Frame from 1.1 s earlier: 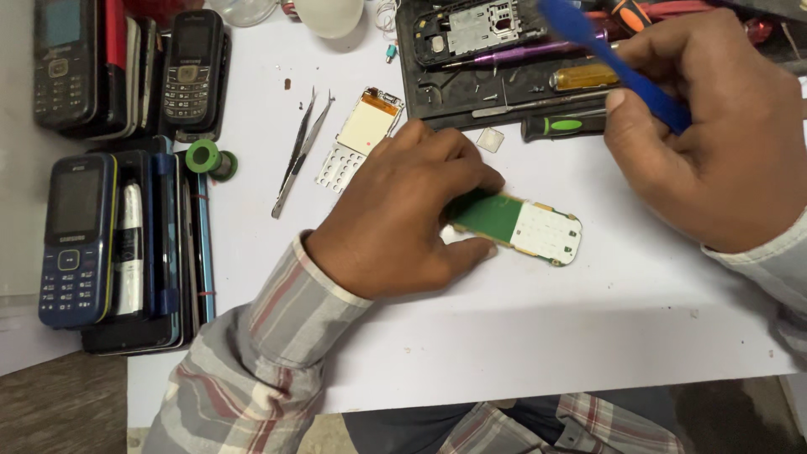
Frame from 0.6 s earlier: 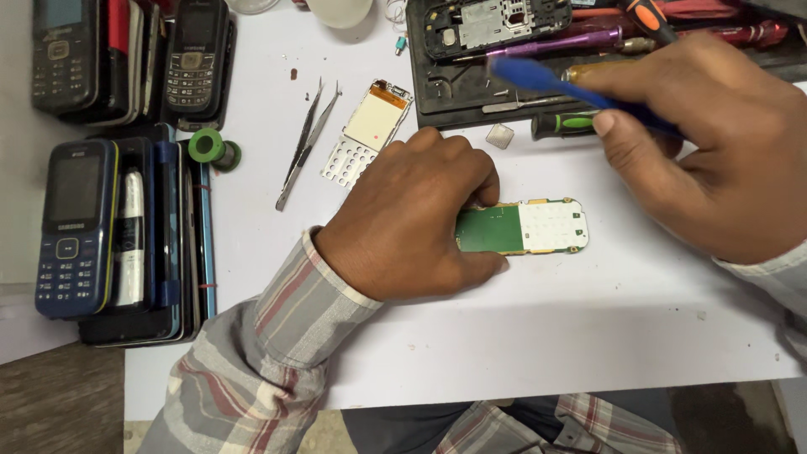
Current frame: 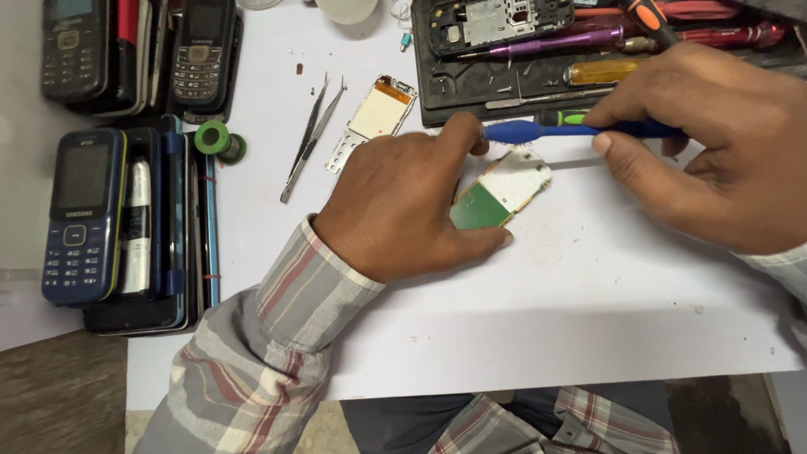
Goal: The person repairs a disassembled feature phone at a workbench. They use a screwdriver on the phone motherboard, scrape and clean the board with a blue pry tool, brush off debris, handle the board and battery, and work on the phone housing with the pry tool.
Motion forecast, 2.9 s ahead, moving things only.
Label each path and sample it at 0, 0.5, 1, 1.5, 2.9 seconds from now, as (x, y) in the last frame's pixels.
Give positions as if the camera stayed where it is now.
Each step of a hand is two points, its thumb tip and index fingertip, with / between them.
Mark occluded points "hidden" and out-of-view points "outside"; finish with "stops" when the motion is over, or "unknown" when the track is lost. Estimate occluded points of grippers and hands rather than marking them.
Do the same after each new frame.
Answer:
blue cleaning brush: (590, 130) (608, 131) (590, 150) (552, 233) (554, 158)
left hand: (499, 240)/(473, 148) (486, 297)/(518, 93) (494, 294)/(507, 80) (484, 281)/(505, 81) (488, 285)/(518, 89)
right hand: (605, 144)/(604, 115) (615, 145)/(627, 128) (599, 164)/(603, 140) (572, 243)/(569, 226) (564, 170)/(579, 160)

